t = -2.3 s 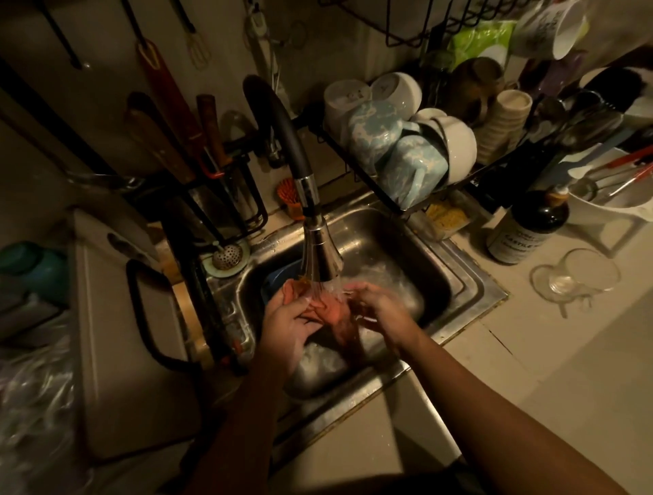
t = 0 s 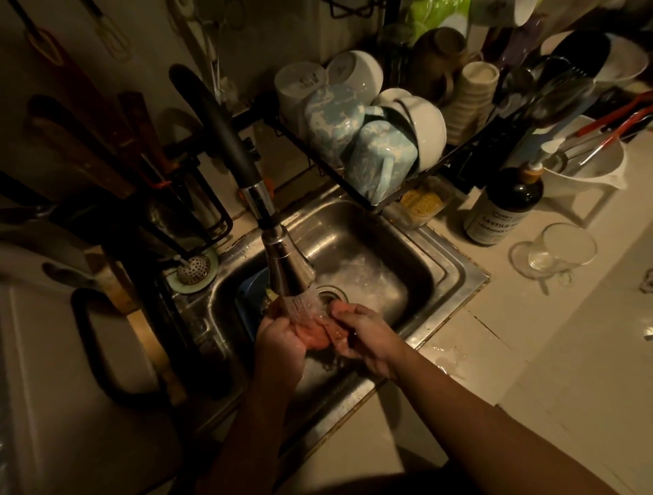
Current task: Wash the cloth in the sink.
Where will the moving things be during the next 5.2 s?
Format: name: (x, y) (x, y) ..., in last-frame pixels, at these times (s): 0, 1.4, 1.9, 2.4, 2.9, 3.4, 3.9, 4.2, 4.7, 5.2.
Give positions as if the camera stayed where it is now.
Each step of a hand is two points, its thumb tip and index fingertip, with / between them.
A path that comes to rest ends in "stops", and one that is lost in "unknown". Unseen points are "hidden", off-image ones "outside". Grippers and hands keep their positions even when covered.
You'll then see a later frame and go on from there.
orange-pink cloth: (318, 329) (315, 325) (319, 316) (325, 309) (311, 309) (302, 323) (313, 306) (312, 312) (315, 316) (319, 311)
left hand: (297, 317)/(300, 310) (303, 325)/(310, 323) (307, 323)/(311, 309) (298, 303)/(302, 285) (303, 303)/(299, 286) (302, 323)/(301, 315) (302, 321)/(291, 293) (309, 317)/(299, 299) (310, 326)/(309, 309) (318, 320)/(309, 308)
right hand: (333, 312)/(330, 316) (316, 319)/(312, 325) (324, 302)/(320, 302) (339, 309)/(342, 315) (307, 326)/(309, 312) (298, 326)/(299, 316) (329, 319)/(316, 304) (315, 310)/(312, 304) (331, 309)/(320, 301) (333, 295)/(328, 290)

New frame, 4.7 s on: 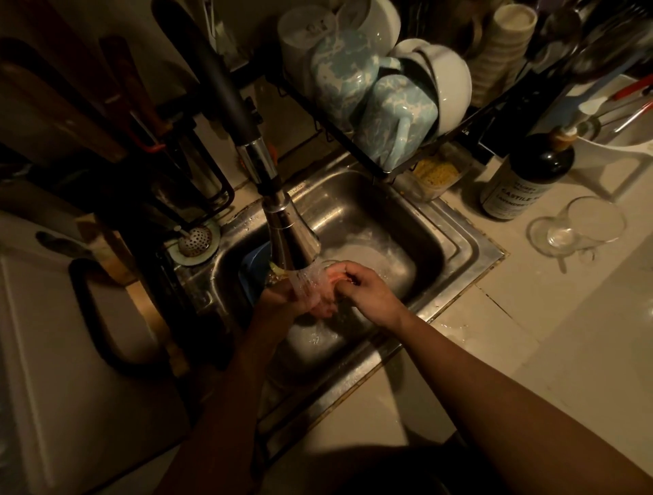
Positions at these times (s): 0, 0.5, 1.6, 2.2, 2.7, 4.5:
left hand: (314, 301)/(313, 284) (323, 296)/(314, 283) (310, 290)/(312, 271) (322, 301)/(313, 271) (317, 293)/(315, 287) (298, 287)/(300, 290)
right hand: (336, 284)/(325, 276) (339, 270)/(333, 265) (333, 282)/(332, 278) (329, 292)/(324, 275) (335, 281)/(328, 279) (321, 296)/(318, 303)

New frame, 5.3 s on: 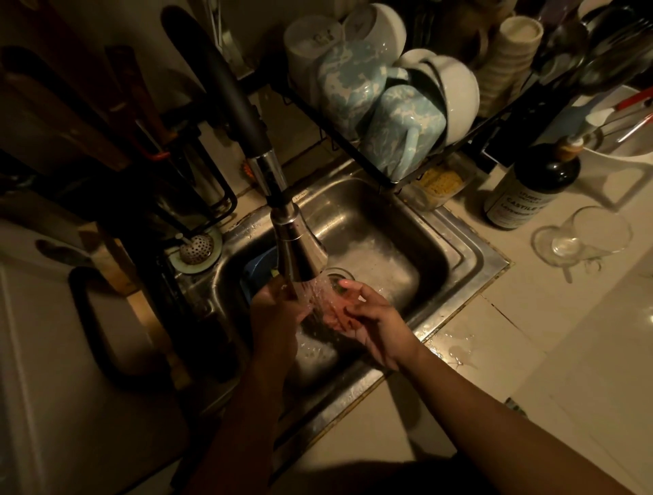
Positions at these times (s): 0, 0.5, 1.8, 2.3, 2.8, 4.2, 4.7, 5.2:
orange-pink cloth: (333, 307) (330, 301) (323, 300) (326, 299) (328, 299) (346, 267) (342, 263) (342, 279)
left hand: (307, 305)/(306, 283) (315, 300)/(319, 309) (300, 306)/(313, 300) (311, 301)/(321, 300) (313, 308)/(328, 293) unknown
right hand: (346, 310)/(336, 287) (337, 287)/(331, 282) (325, 296)/(321, 282) (331, 289)/(324, 283) (337, 290)/(329, 285) (341, 255)/(334, 256) (333, 252)/(333, 242) (333, 262)/(331, 256)

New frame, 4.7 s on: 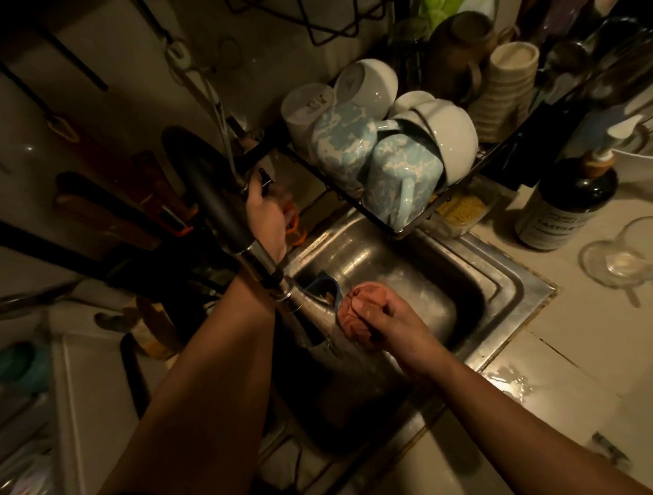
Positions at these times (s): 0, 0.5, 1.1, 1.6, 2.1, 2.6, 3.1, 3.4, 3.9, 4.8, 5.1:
orange-pink cloth: (362, 310) (365, 326) (363, 342) (367, 332) (366, 332) (366, 327) (371, 332) (375, 339) (383, 333) (392, 328) (397, 356)
left hand: (278, 192)/(263, 167) (317, 257)/(308, 244) (362, 323)/(365, 320) (363, 324)/(362, 313) (350, 327)/(356, 318) (345, 317)/(335, 318) (373, 335)/(366, 330) (383, 354)/(383, 322) (376, 336)/(387, 331) (384, 333)/(367, 312) (386, 345)/(393, 331)
right hand: (351, 301)/(352, 289) (355, 308)/(352, 303) (359, 353)/(359, 309) (366, 312)/(344, 314) (364, 332)/(358, 330) (371, 316)/(359, 310) (372, 335)/(362, 327) (384, 352)/(360, 327) (390, 327)/(393, 333) (383, 323)/(376, 311) (377, 343)/(368, 350)

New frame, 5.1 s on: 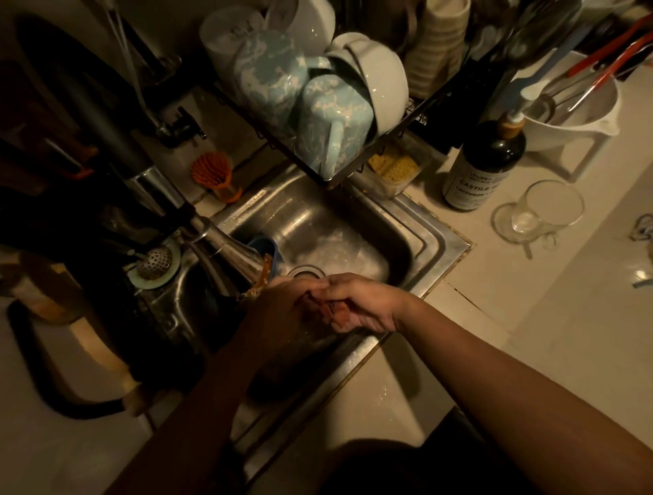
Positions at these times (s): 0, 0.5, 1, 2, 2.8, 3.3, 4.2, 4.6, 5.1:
orange-pink cloth: (329, 308) (324, 296) (323, 284) (325, 290) (318, 286) (324, 287) (318, 299) (317, 294) (322, 282)
left hand: (318, 298)/(327, 285) (320, 297)/(328, 284) (314, 279)/(322, 272) (322, 295)/(328, 271) (313, 289)/(315, 287) (310, 274)/(307, 288) (299, 283)/(321, 296) (292, 280)/(317, 292) (326, 284)/(325, 270)
right hand: (309, 297)/(301, 304) (326, 289)/(308, 286) (325, 278)/(314, 282) (323, 270)/(306, 284) (320, 286)/(319, 289) (322, 285)/(320, 295) (327, 297)/(321, 295) (315, 289)/(312, 280) (325, 276)/(322, 285)

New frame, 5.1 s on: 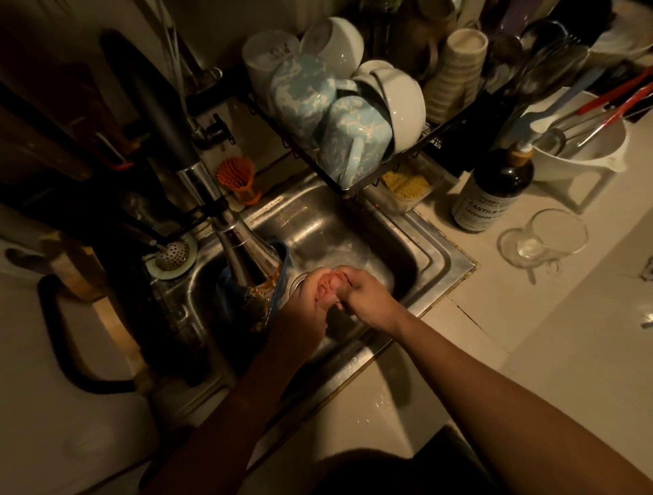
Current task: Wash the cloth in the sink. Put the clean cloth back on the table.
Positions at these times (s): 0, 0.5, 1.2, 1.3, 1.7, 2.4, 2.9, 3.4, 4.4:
orange-pink cloth: (329, 287) (325, 294) (317, 294) (316, 295) (324, 304) (330, 294) outside hidden hidden
left hand: (332, 288)/(332, 275) (308, 279)/(321, 284) (315, 295)/(322, 282) (302, 298)/(305, 285) (312, 296)/(314, 295) (324, 302)/(330, 291) outside unknown
right hand: (332, 281)/(327, 290) (326, 288)/(322, 288) (326, 292)/(314, 302) (326, 297)/(316, 299) (328, 303)/(326, 307) (336, 293)/(331, 281) outside unknown

